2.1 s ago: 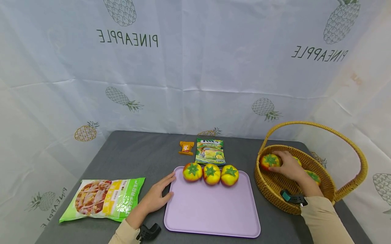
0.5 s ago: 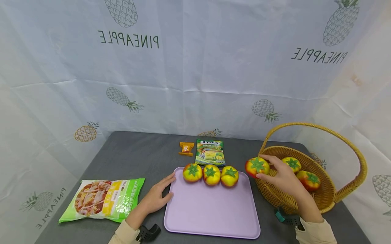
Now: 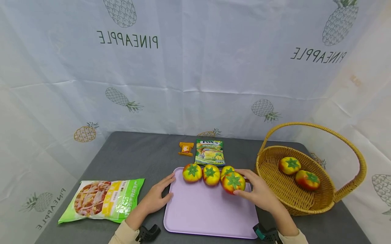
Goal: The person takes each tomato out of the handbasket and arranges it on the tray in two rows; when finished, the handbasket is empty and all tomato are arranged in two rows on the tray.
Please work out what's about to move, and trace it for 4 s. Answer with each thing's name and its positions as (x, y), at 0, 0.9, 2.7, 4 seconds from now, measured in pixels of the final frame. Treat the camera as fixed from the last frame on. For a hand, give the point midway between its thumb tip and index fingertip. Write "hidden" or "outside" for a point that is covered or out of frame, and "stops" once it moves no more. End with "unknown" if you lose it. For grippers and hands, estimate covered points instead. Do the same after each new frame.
yellow-red tomato with green top: (233, 182) (198, 197) (189, 200) (189, 200)
right hand: (234, 183) (197, 198) (189, 200) (240, 179)

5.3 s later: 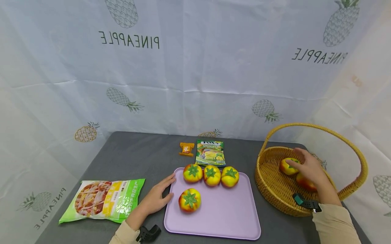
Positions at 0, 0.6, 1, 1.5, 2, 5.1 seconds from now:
mostly yellow tomato with green top: (290, 167) (290, 166) (289, 167) (288, 166) (289, 165) (218, 201)
right hand: (294, 155) (294, 162) (292, 166) (293, 166) (291, 163) (217, 201)

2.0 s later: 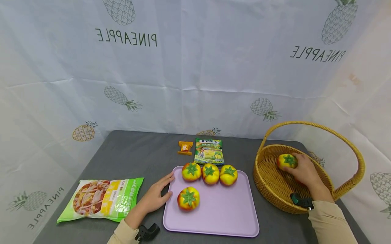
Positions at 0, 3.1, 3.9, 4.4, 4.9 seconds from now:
mostly yellow tomato with green top: (287, 163) (216, 199) (211, 202) stops
right hand: (290, 162) (216, 199) (211, 202) stops

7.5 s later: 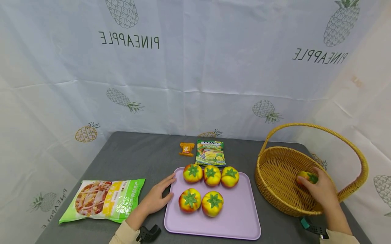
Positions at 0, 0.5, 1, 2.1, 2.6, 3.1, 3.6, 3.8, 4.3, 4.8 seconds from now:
yellow-red tomato with green top: (307, 180) (306, 179) (306, 179) (303, 179) (298, 177) (291, 177) (282, 175) (275, 178) (258, 188) (244, 201)
right hand: (311, 172) (312, 174) (312, 175) (308, 180) (301, 175) (293, 177) (283, 175) (276, 178) (259, 189) (244, 201)

